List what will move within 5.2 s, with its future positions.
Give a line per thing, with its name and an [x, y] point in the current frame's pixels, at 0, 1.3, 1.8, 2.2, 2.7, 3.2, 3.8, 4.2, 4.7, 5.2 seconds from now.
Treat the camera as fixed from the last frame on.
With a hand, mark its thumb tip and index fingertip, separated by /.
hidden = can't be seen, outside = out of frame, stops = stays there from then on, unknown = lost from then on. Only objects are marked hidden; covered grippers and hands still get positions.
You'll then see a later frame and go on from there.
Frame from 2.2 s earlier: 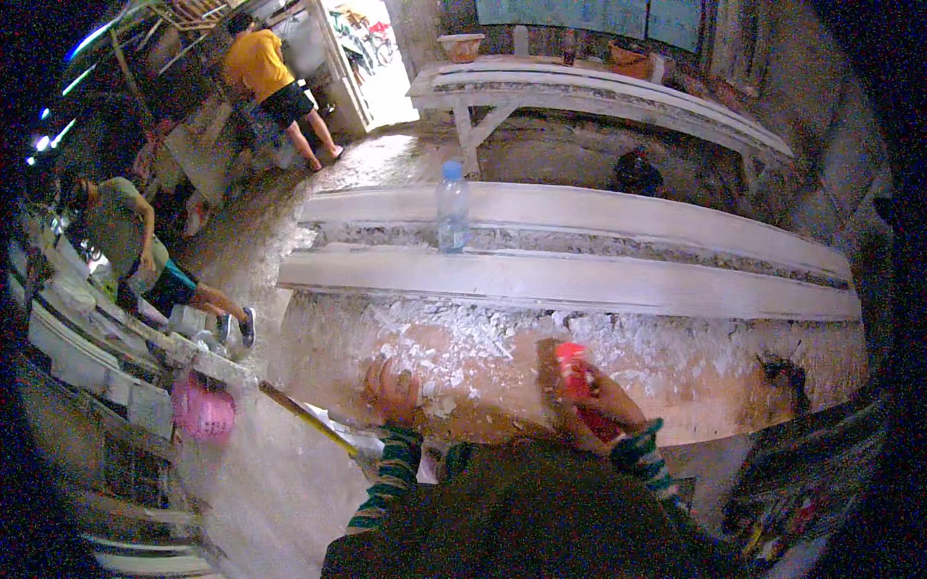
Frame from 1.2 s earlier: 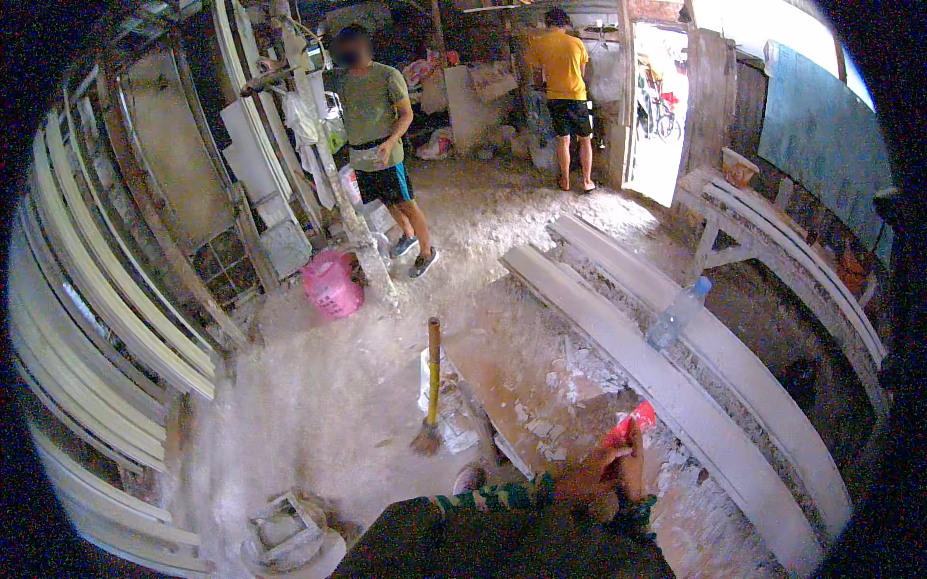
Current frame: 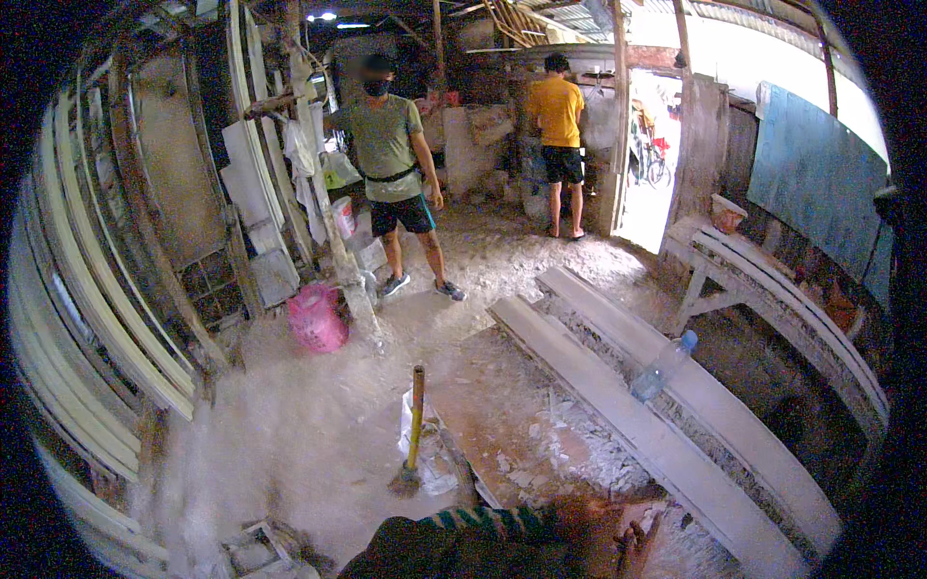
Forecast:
red plastic scraper: hidden [521, 454] [533, 494] [539, 512] [537, 500] [534, 482] [556, 500] [566, 486] [657, 561] [678, 566]
left hand: [606, 523]/[613, 513] [496, 472]/[500, 464] [490, 499]/[507, 492] [503, 516]/[520, 507] [502, 502]/[508, 495] [505, 487]/[508, 481] [521, 508]/[529, 500] [545, 505]/[562, 491] outside [546, 542]/[566, 531]
right hand: [626, 527]/[646, 508] [620, 543]/[627, 533] [603, 545]/[603, 539] [605, 547]/[607, 541] [609, 547]/[611, 539] [614, 547]/[619, 537] [625, 569]/[630, 561] [607, 550]/[613, 539] [636, 575]/[670, 559] [672, 562]/[692, 559]

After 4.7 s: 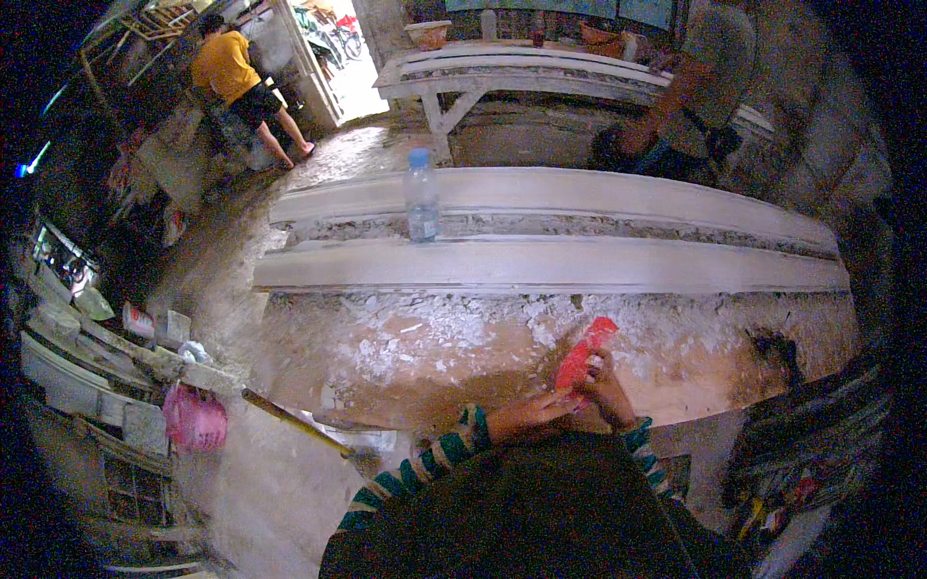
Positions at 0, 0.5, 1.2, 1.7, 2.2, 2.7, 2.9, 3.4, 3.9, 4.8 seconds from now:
red plastic scraper: [582, 356] [611, 339] [553, 338] [547, 346] [486, 347] [533, 340] [534, 340] [417, 343] [496, 355] [372, 386]
left hand: [558, 422]/[576, 404] [469, 425]/[473, 402] [510, 406]/[499, 369] [491, 394]/[470, 362] [491, 377]/[476, 352] [537, 360]/[535, 353] [524, 364]/[520, 350] [406, 369]/[407, 375] [490, 386]/[492, 381] [351, 410]/[361, 391]
right hand: [578, 379]/[594, 343] [602, 341]/[619, 323] [549, 341]/[563, 323] [534, 361]/[545, 328] [486, 368]/[488, 330] [524, 364]/[534, 326] [516, 356]/[514, 331] [412, 341]/[416, 338] [487, 353]/[492, 350] [356, 385]/[364, 381]

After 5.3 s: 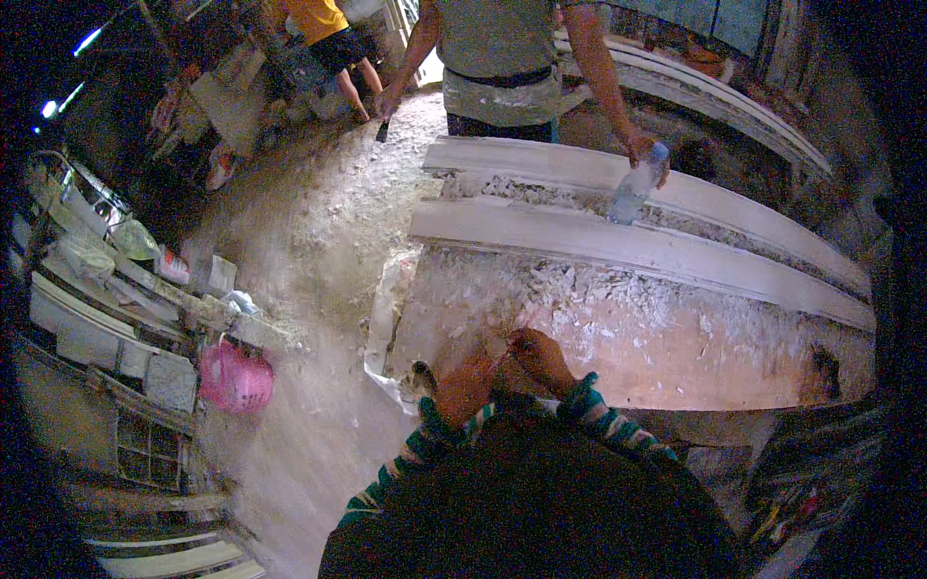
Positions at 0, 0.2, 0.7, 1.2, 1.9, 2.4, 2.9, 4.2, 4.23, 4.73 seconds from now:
red plastic scraper: [505, 356] [553, 364] [538, 356] [614, 336] [545, 326] [553, 316] [545, 334] [472, 310] [474, 309] [469, 325]
left hand: [493, 374]/[494, 355] [530, 396]/[539, 377] [524, 395]/[530, 372] [515, 395]/[516, 369] [505, 394]/[503, 364] [518, 396]/[514, 364] [513, 403]/[505, 364] [437, 361]/[419, 338] [431, 362]/[413, 340] [423, 343]/[421, 328]
right hand: [513, 350]/[512, 345] [566, 366]/[568, 366] [537, 346]/[543, 346] [615, 306]/[606, 316] [531, 319]/[541, 291] [540, 313]/[551, 280] [541, 323]/[554, 288] [457, 299]/[458, 282] [463, 302]/[463, 285] [466, 331]/[460, 332]

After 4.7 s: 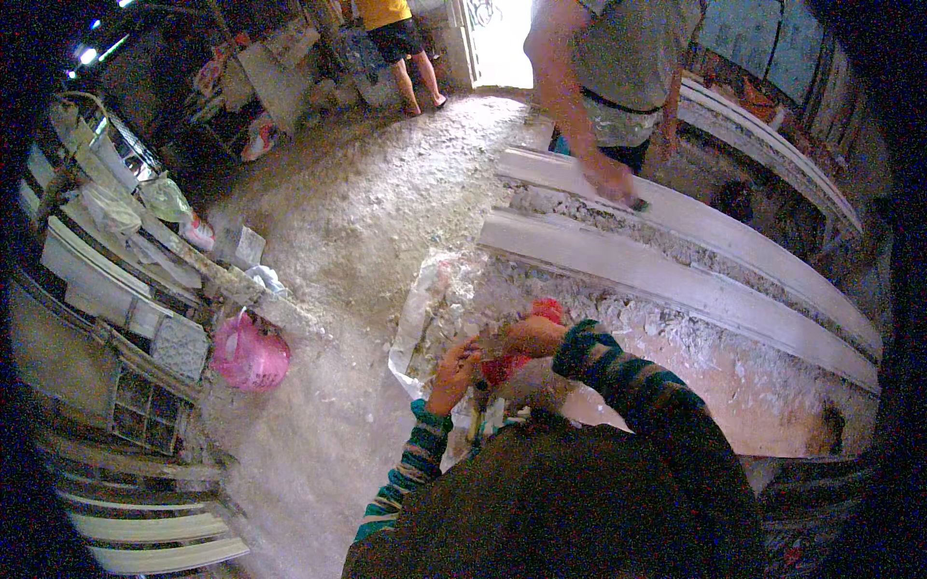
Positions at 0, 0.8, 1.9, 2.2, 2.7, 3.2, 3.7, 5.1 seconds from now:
red plastic scraper: [521, 342] [486, 316] [533, 321] [544, 314] [459, 298] [498, 297] [573, 315] [514, 301]
left hand: [479, 357]/[476, 340] [440, 360]/[428, 344] [502, 347]/[501, 340] [522, 346]/[521, 343] [436, 330]/[432, 329] [464, 313]/[461, 311] [484, 319]/[487, 299] [438, 357]/[429, 333]
right hand: [518, 348]/[511, 348] [479, 321]/[471, 314] [529, 333]/[515, 334] [543, 319]/[543, 320] [455, 308]/[453, 307] [497, 306]/[493, 305] [575, 321]/[565, 310] [508, 308]/[512, 293]

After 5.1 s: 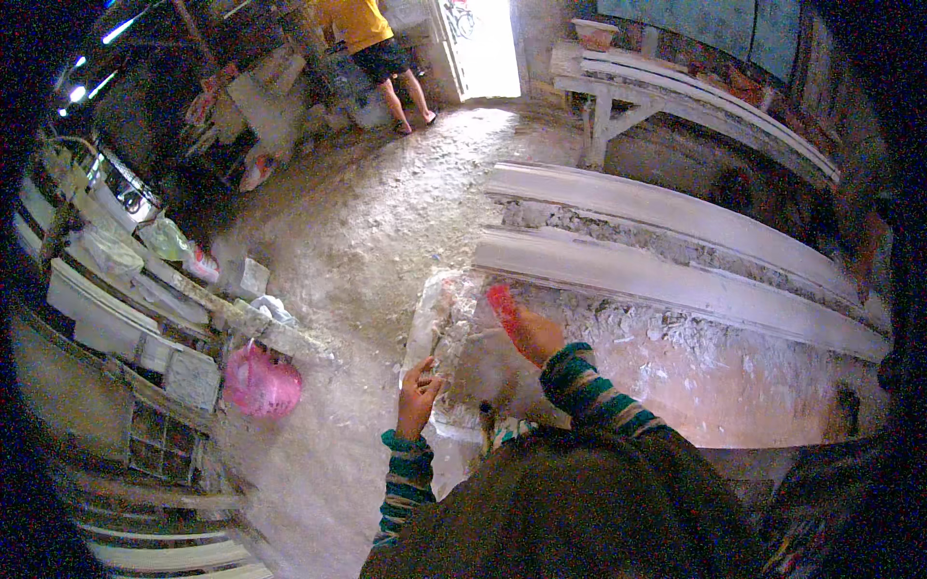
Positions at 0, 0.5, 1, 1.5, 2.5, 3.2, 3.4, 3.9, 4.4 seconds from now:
red plastic scraper: [513, 318] [661, 400] [695, 371] [708, 370] [700, 356] [684, 354] [688, 367] [691, 352] [684, 346]
left hand: [442, 380]/[431, 357] [549, 383]/[553, 363] [687, 414]/[693, 384] [714, 395]/[712, 369] [730, 379]/[720, 365] [717, 368]/[702, 349] [717, 377]/[701, 365] [718, 367]/[706, 358] [711, 362]/[700, 351]
right hand: [507, 326]/[511, 311] [644, 400]/[666, 380] [676, 388]/[685, 365] [695, 402]/[695, 381] [695, 387]/[692, 371] [684, 384]/[681, 369] [686, 385]/[683, 370] [689, 378]/[687, 364] [682, 372]/[679, 357]

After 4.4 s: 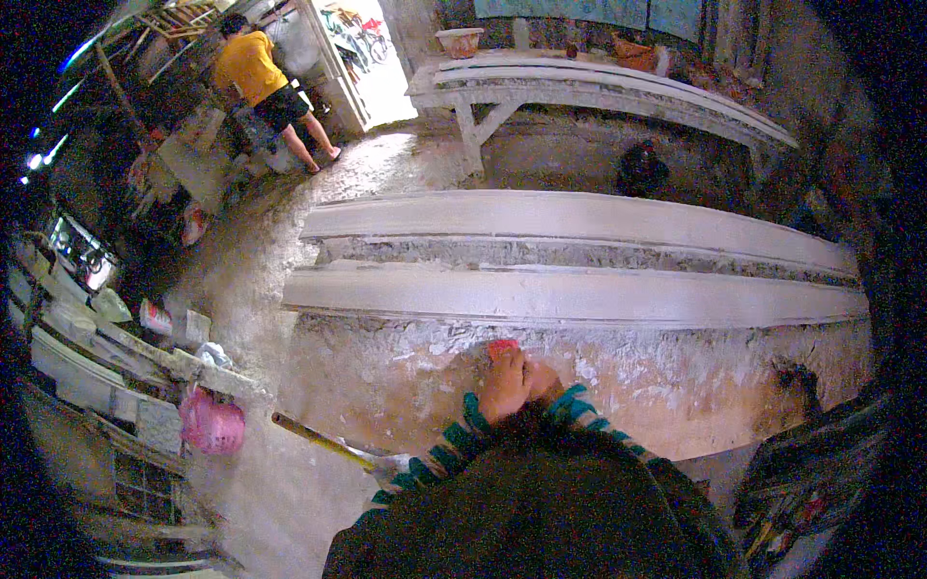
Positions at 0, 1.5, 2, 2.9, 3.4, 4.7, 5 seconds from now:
red plastic scraper: [504, 355] [480, 359] [471, 359] [505, 353] [476, 360] [543, 364] [552, 370]
left hand: [533, 370]/[524, 358] [524, 393]/[517, 369] [517, 401]/[505, 378] [533, 417]/[527, 385] [534, 420]/[533, 386] [555, 436]/[562, 399] [559, 435]/[566, 396]
right hand: [510, 382]/[509, 365] [480, 383]/[481, 368] [472, 371]/[475, 353] [497, 372]/[492, 354] [484, 369]/[485, 346] [534, 372]/[535, 352] [550, 386]/[555, 364]

